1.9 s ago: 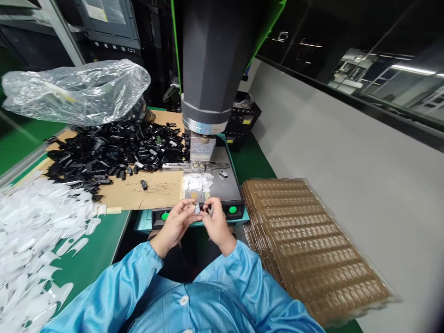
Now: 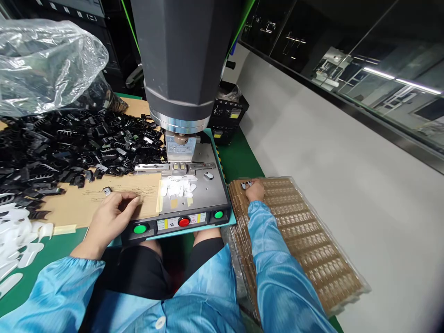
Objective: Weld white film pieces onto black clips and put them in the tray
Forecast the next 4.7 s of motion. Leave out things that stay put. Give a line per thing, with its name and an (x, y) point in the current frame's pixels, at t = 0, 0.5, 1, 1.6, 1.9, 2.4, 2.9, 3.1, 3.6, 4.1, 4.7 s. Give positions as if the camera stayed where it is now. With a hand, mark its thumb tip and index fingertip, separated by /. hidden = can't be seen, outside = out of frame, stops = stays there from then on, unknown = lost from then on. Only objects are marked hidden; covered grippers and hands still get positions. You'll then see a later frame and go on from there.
black clip: (107, 191) (107, 191) (107, 191) (107, 191) (107, 191) (107, 191) (105, 186) (107, 186) (121, 187) (135, 188) (158, 175)
black clip: hidden hidden hidden hidden hidden hidden (114, 166) (111, 170) (174, 175) (186, 165) (183, 164)
white film piece: hidden hidden hidden (168, 175) (178, 166) hidden hidden hidden hidden (176, 162) hidden
white film piece: hidden hidden (188, 192) (191, 173) (183, 166) hidden hidden hidden hidden hidden hidden
left hand: (138, 200)/(136, 198) (149, 201)/(148, 198) (165, 193)/(166, 191) (167, 174)/(168, 174) (178, 170)/(180, 168) (155, 184)/(154, 171) (110, 188)/(112, 180) (110, 191)/(115, 181) (106, 206)/(119, 198) (137, 194)/(133, 190) (139, 193)/(145, 187)
right hand: (249, 186)/(251, 182) (223, 183)/(222, 178) (193, 194)/(189, 195) (193, 172)/(190, 170) (184, 169)/(182, 163) (178, 176)/(176, 164) (117, 172)/(116, 163) (118, 173)/(116, 169) (175, 178)/(176, 175) (186, 168)/(184, 163) (186, 172)/(184, 163)

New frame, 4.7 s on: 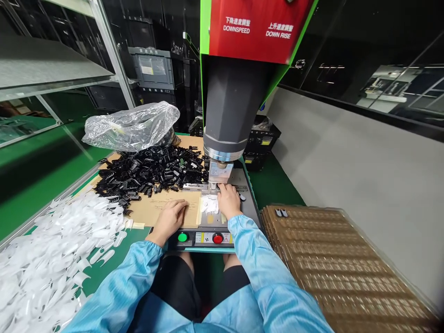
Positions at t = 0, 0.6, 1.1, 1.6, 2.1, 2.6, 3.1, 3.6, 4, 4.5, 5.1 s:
black clip: (199, 194) (214, 186) (214, 187) (214, 187) hidden hidden hidden (214, 187) (214, 189) (216, 228) (216, 233)
black clip: (219, 187) (219, 187) (219, 187) (219, 187) hidden hidden hidden (222, 188) (223, 190) (223, 228) (224, 233)
left hand: (184, 208)/(189, 204) (213, 188)/(215, 187) (209, 197)/(208, 186) (180, 235)/(187, 213) (181, 237)/(187, 213) (181, 237)/(187, 213) (203, 211)/(199, 198) (219, 190)/(214, 181) (217, 193)/(215, 188) (217, 236)/(216, 226) (218, 241)/(217, 232)
right hand: (220, 194)/(219, 187) (222, 195)/(219, 187) (226, 199)/(226, 187) (253, 238)/(248, 222) (254, 241)/(248, 222) (254, 241)/(248, 223) (240, 212)/(242, 200) (219, 188)/(224, 180) (223, 193)/(222, 187) (221, 232)/(223, 224) (222, 238)/(224, 229)

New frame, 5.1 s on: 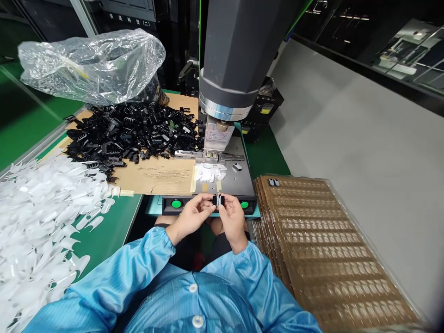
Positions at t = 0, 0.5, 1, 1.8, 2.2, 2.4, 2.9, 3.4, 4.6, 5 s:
black clip: (214, 200) (213, 201) (209, 201) (204, 210) (205, 213) (206, 213) (206, 215) (203, 212) (204, 214) (204, 215)
black clip: (222, 200) (220, 202) (225, 203) (218, 205) (218, 210) (219, 210) (219, 211) (219, 207) (220, 209) (221, 211)
left hand: (216, 207)/(215, 199) (217, 207)/(212, 200) (209, 200)/(214, 196) (219, 211)/(218, 204) (218, 213)/(220, 207) (218, 213)/(221, 208) (218, 214)/(221, 208) (217, 211)/(218, 209) (216, 214)/(219, 212) (217, 215)/(220, 213)
right hand: (219, 204)/(222, 197) (217, 207)/(221, 199) (227, 203)/(225, 195) (221, 206)/(221, 207) (222, 206)/(222, 210) (222, 206)/(222, 211) (222, 206)/(222, 210) (219, 211)/(223, 210) (221, 217)/(221, 217) (221, 218)/(220, 218)

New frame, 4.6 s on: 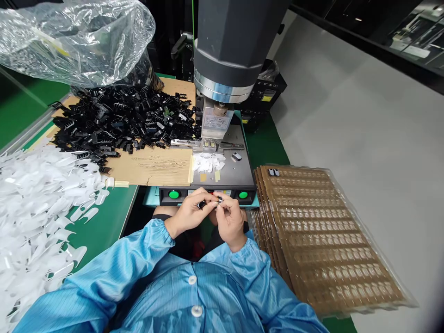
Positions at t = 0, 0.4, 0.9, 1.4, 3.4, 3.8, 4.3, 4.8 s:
black clip: (202, 204) (202, 205) (201, 204) (204, 200) hidden (288, 160) (288, 173) (287, 172)
black clip: (219, 199) (220, 201) (220, 201) (209, 199) hidden hidden hidden hidden
left hand: (215, 204)/(218, 202) (216, 205)/(219, 203) (215, 202)/(218, 200) (206, 188)/(212, 182) (129, 161)/(128, 151) (170, 199)/(172, 182) (169, 202)/(173, 180) (170, 202)/(173, 180)
right hand: (220, 206)/(220, 207) (220, 208)/(219, 208) (219, 208)/(219, 204) (208, 204)/(205, 188) (237, 157)/(241, 155) (281, 164)/(283, 162) (284, 175)/(288, 173) (292, 177)/(297, 173)

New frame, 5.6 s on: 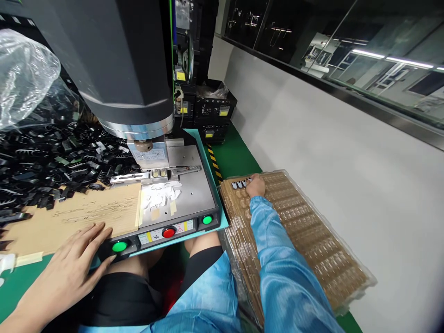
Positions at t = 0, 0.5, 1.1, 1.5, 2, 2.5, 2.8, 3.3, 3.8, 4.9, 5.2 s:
white film piece: hidden hidden hidden hidden (176, 186) (155, 172) (161, 171) (160, 170) stops
white film piece: hidden hidden (177, 187) (186, 184) (186, 183) (171, 171) (166, 170) stops
handful of black clips: hidden hidden hidden hidden hidden hidden hidden hidden (66, 167) (91, 199) (75, 205)
left hand: (111, 258)/(112, 227) (111, 253)/(113, 227) (149, 206)/(147, 197) (168, 201)/(170, 194) (178, 194)/(175, 195) (150, 174)/(150, 176) (160, 180)/(162, 172) (158, 184)/(160, 173) (105, 173)/(92, 157) (92, 192)/(94, 184) (80, 210)/(84, 202)
right hand: (250, 182)/(252, 178) (243, 177)/(243, 176) (181, 193)/(177, 192) (188, 186)/(186, 186) (187, 185)/(188, 188) (174, 175)/(169, 172) (165, 177)/(162, 169) (166, 180)/(161, 171) (184, 185)/(180, 180) (183, 186)/(180, 185) (157, 196)/(150, 193)

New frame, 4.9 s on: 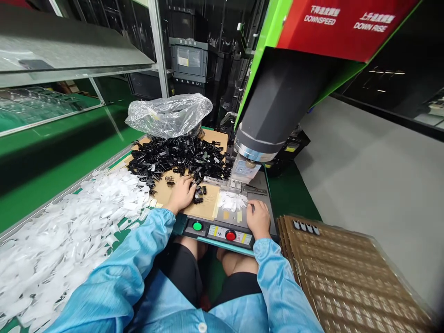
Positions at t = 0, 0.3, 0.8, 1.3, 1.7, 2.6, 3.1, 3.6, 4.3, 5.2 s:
black clip: hidden (185, 191) (187, 197) (184, 197) (184, 197) (212, 207) (235, 187) (234, 184) (234, 184) hidden
black clip: hidden hidden (199, 202) (229, 209) (259, 216) (258, 214) (239, 187) (239, 186) (239, 186) hidden
left hand: (195, 184)/(195, 180) (188, 194)/(190, 189) (187, 200)/(190, 193) (184, 200)/(188, 195) (186, 200)/(189, 193) (210, 210)/(211, 209) (234, 189)/(234, 187) (221, 211)/(225, 197) (197, 226)/(210, 213) (199, 229)/(204, 213)
right hand: (251, 206)/(248, 204) (234, 205)/(229, 201) (203, 205)/(200, 202) (233, 211)/(229, 209) (264, 219)/(259, 219) (260, 217)/(256, 210) (239, 191)/(238, 187) (255, 214)/(255, 203) (269, 243)/(265, 226) unknown

